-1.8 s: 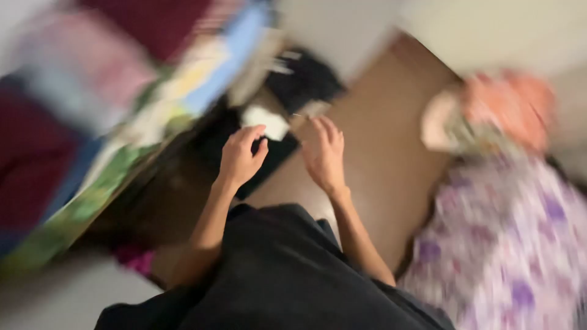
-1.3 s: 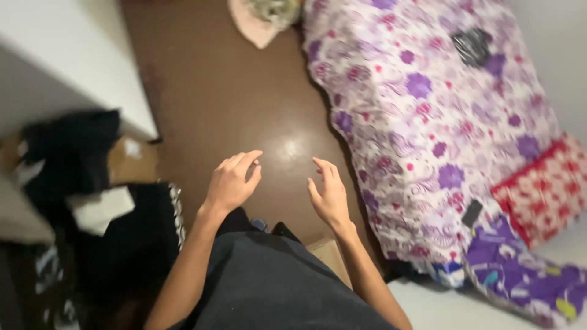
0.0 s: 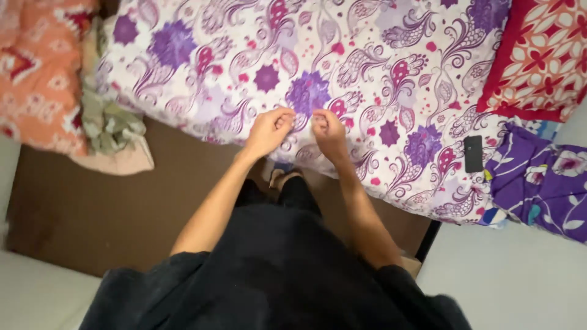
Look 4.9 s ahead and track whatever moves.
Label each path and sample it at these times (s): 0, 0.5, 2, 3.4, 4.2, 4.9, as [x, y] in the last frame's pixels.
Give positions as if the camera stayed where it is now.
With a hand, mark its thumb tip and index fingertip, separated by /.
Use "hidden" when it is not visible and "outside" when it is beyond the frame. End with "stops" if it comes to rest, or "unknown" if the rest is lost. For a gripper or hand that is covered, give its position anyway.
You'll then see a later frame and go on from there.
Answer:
black and silver garment: outside outside outside [307, 154] [299, 223] [328, 198]
left hand: [288, 121]/[294, 114] [304, 41]/[305, 37] [330, 18]/[328, 10] [281, 140]/[290, 124] [328, 232]/[291, 213] [321, 242]/[305, 208]
right hand: [314, 121]/[314, 111] [323, 52]/[325, 45] [343, 24]/[331, 28] [375, 140]/[376, 150] [330, 235]/[333, 177] [377, 173]/[364, 176]

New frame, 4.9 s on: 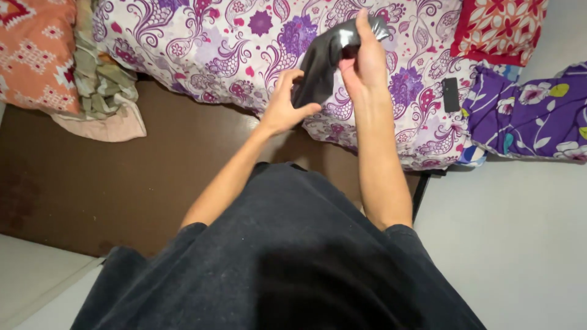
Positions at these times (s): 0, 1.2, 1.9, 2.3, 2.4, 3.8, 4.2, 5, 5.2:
black and silver garment: [323, 60] [315, 64] [297, 45] [272, 61] [261, 54] [301, 102] [287, 99] [277, 52] [261, 49]
left hand: [318, 106]/[302, 76] [277, 53]/[277, 30] outside [269, 22]/[285, 40] [267, 36]/[278, 40] [310, 83]/[315, 78] [281, 61]/[288, 49] [267, 20]/[279, 20] [246, 13]/[262, 14]
right hand: [365, 12]/[353, 22] [412, 23]/[394, 20] [403, 27]/[420, 19] [272, 93]/[285, 83] [270, 92]/[277, 89] [352, 45]/[342, 55] [384, 35]/[375, 46] [366, 9]/outside [279, 81]/[308, 19]

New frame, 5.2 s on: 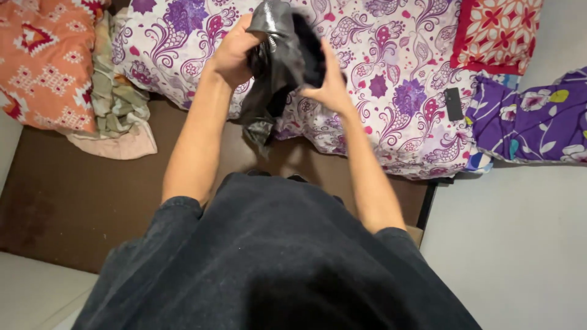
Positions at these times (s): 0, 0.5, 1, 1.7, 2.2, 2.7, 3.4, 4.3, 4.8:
black and silver garment: [280, 64] [279, 104] [298, 102] [298, 103] [301, 109] [298, 99] [296, 114] [273, 111] [294, 96]
left hand: [269, 31]/[283, 32] [243, 103]/[262, 107] [303, 70]/[304, 77] [304, 91]/[304, 83] [301, 80]/[304, 69] [289, 93]/[295, 74] [311, 70]/[321, 59] [318, 57]/[332, 45] [255, 65]/[260, 58]
right hand: [294, 94]/[320, 36] [324, 58]/[319, 58] [331, 91]/[328, 86] [331, 68]/[331, 73] [340, 86]/[384, 54] [345, 72]/[340, 68] [310, 82]/[318, 70] [308, 74]/[317, 47] [347, 82]/[353, 83]

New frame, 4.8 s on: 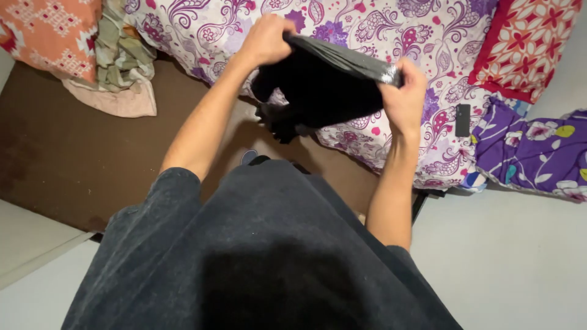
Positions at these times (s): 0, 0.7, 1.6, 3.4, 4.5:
black and silver garment: [321, 84] [352, 79] [351, 95] [338, 29] [332, 7]
left hand: [286, 44]/[293, 38] [306, 72]/[304, 34] [283, 37]/[287, 36] unknown
right hand: [380, 80]/[387, 82] [387, 57]/[390, 42] [425, 82]/[415, 72] [457, 38]/[474, 20] outside

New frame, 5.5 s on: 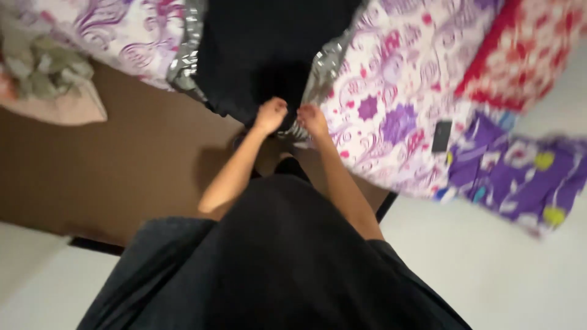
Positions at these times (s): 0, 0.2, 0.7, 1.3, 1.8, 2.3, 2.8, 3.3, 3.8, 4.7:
black and silver garment: [266, 50] [273, 36] [290, 80] [298, 58] [276, 45] [278, 19] [259, 21] [211, 19] outside outside
left hand: [285, 107]/[284, 103] [281, 115]/[281, 110] [301, 123]/[300, 118] [320, 148]/[314, 140] [212, 144]/[209, 139] [162, 90]/[163, 85] [152, 49]/[155, 49] [110, 2]/[119, 14] outside outside
right hand: [301, 112]/[300, 106] [298, 118]/[294, 113] [305, 116]/[303, 113] [328, 143]/[322, 135] [233, 125]/[228, 121] [199, 78]/[197, 75] [173, 74]/[178, 72] [62, 24]/[75, 23] outside outside

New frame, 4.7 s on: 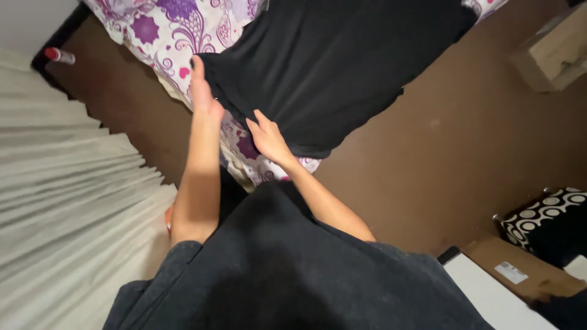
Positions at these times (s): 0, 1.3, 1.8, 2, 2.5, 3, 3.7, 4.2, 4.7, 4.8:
black and silver garment: [335, 64] [207, 27] [237, 24] [221, 6] outside outside outside stops
left hand: [194, 58]/[208, 52] [164, 55]/[178, 59] [184, 28]/[185, 15] [170, 6]/outside outside outside outside outside outside outside
right hand: [250, 120]/[255, 111] [162, 82]/[171, 76] [157, 83]/[170, 83] [129, 57]/[142, 57] outside [139, 12]/[147, 16] outside outside outside outside

